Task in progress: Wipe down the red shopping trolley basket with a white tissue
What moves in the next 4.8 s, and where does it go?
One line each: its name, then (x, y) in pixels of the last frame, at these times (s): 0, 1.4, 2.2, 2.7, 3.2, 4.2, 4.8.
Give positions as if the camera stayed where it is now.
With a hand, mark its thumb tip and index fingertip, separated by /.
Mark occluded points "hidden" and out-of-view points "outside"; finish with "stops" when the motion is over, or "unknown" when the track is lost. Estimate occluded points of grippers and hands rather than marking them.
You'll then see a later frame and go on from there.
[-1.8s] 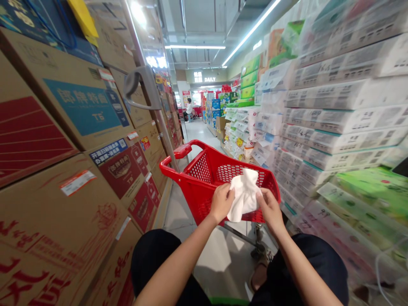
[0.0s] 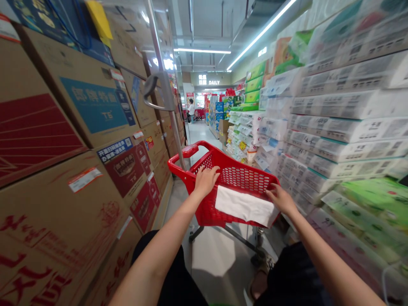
white tissue: (245, 206) (252, 193) (251, 200) (273, 172) (242, 201) (254, 190) (246, 188)
red shopping trolley: (224, 185) (224, 185) (224, 185) (224, 185) (225, 185) (227, 184) (213, 183)
left hand: (219, 175)/(220, 171) (226, 177)/(227, 177) (247, 184)/(253, 169) (224, 189)/(223, 177) (220, 188)/(216, 185) (226, 194)/(230, 178) (207, 193)/(212, 179)
right hand: (267, 190)/(268, 185) (284, 189)/(279, 190) (257, 188)/(265, 167) (270, 188)/(267, 175) (251, 208)/(243, 186) (249, 204)/(248, 184) (245, 201)/(240, 183)

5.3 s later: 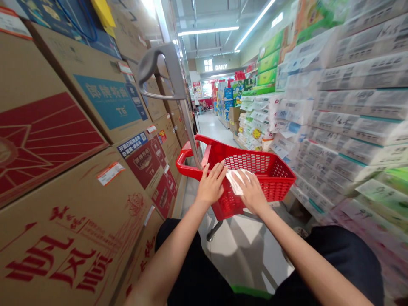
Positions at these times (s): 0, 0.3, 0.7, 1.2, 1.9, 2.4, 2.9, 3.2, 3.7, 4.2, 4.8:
white tissue: (240, 181) (256, 178) (239, 181) (230, 178) (237, 178) (275, 179) (279, 181) (264, 181) (290, 187) (261, 189) (268, 188)
left hand: (220, 185)/(227, 167) (219, 184)/(220, 168) (218, 184)/(220, 165) (220, 182)/(222, 165) (219, 185)/(224, 172) (218, 184)/(223, 172) (216, 182)/(220, 169) (240, 190)/(245, 174) (244, 193)/(251, 178) (246, 195)/(252, 180) (224, 186)/(228, 176)
right hand: (243, 191)/(236, 174) (249, 190)/(247, 172) (241, 197)/(233, 179) (227, 191)/(222, 174) (233, 190)/(228, 173) (264, 189)/(263, 173) (276, 190)/(272, 174) (259, 193)/(257, 175) (287, 202)/(284, 187) (257, 201)/(254, 186) (261, 199)/(260, 184)

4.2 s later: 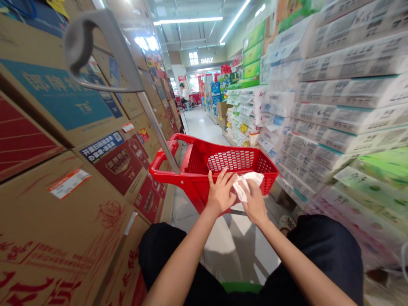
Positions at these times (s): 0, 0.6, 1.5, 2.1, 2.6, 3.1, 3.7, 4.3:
white tissue: (247, 184) (255, 183) (220, 195) (254, 174) (186, 173) (226, 175) (193, 148) (188, 156)
red shopping trolley: (217, 174) (216, 176) (219, 174) (216, 172) (216, 173) (215, 175) (218, 179) (221, 189)
left hand: (233, 192)/(238, 176) (209, 185)/(213, 174) (212, 190)/(217, 175) (209, 186)/(212, 170) (186, 177)/(171, 158) (196, 179)/(186, 159) (196, 185)/(195, 172) (182, 190)/(184, 180)
right hand: (244, 197)/(241, 182) (249, 194)/(247, 179) (223, 208)/(213, 197) (255, 177)/(251, 169) (192, 181)/(185, 166) (231, 187)/(223, 173) (193, 157)/(191, 150) (193, 158)/(186, 154)

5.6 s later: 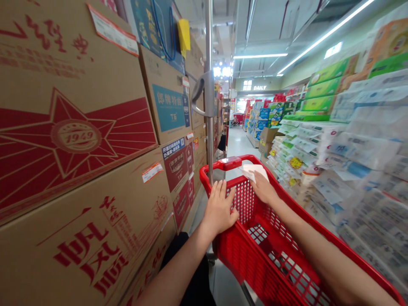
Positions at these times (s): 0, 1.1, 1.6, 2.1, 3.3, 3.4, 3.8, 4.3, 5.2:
white tissue: (254, 173) hidden (232, 178) (244, 193) (320, 248) (321, 243) (292, 228) (322, 246) (302, 241)
red shopping trolley: (274, 236) (275, 228) (278, 232) (289, 226) (282, 221) (281, 219) (276, 213) (266, 209) (258, 207)
left hand: (234, 209)/(235, 188) (237, 208)/(242, 183) (241, 207)/(243, 183) (265, 220)/(265, 194) (264, 216)/(266, 193) (267, 218)/(268, 194) (262, 217)/(262, 200) (284, 241)/(290, 217) (269, 235)/(278, 221)

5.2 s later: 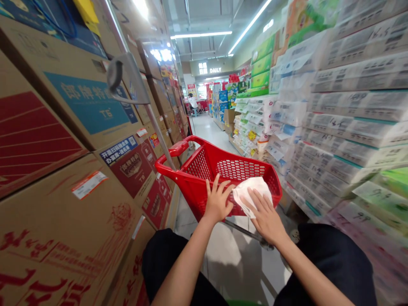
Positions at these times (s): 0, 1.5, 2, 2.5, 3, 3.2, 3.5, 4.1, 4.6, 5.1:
white tissue: (252, 196) (257, 181) (244, 199) (243, 202) (238, 204) (232, 207) (250, 190) (255, 199) (254, 192) (255, 189)
red shopping trolley: (218, 182) (213, 178) (209, 178) (209, 178) (210, 176) (211, 176) (216, 175) (220, 178) (223, 173) (226, 172)
left hand: (230, 201)/(235, 187) (239, 193)/(235, 183) (230, 195)/(231, 184) (230, 196)/(230, 184) (220, 195)/(225, 183) (217, 194)/(223, 183) (218, 193)/(225, 182) (218, 195)/(226, 183) (240, 209)/(236, 192) (236, 204)/(236, 196)
right hand: (252, 213)/(242, 198) (262, 190)/(256, 180) (244, 218)/(236, 200) (251, 213)/(236, 200) (240, 218)/(227, 202) (238, 220)/(221, 208) (251, 202)/(242, 188) (255, 207)/(247, 192) (248, 200)/(245, 184) (257, 204)/(248, 190)

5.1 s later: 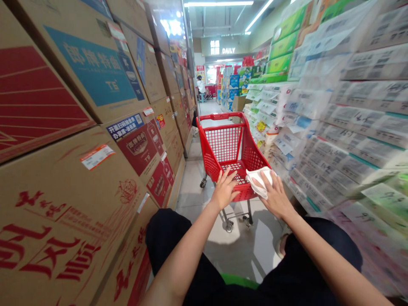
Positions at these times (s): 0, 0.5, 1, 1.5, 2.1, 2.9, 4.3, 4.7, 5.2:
white tissue: (260, 180) (258, 181) (246, 192) (237, 189) (258, 162) (240, 188) (229, 186) (233, 182) (244, 185)
red shopping trolley: (232, 160) (231, 160) (230, 162) (234, 163) (240, 161) (240, 162) (247, 163) (257, 164) (263, 166)
left hand: (239, 192)/(240, 184) (237, 194)/(236, 190) (222, 195)/(222, 190) (227, 202)/(226, 183) (223, 195)/(227, 185) (221, 197)/(224, 187) (226, 192)/(222, 172) (227, 190)/(224, 171) (229, 192)/(229, 176)
right hand: (260, 194)/(253, 180) (259, 192)/(253, 178) (243, 202)/(237, 186) (242, 201)/(233, 185) (257, 180)/(252, 164) (241, 197)/(234, 183) (235, 186)/(226, 178) (234, 192)/(226, 179) (253, 179)/(251, 176)

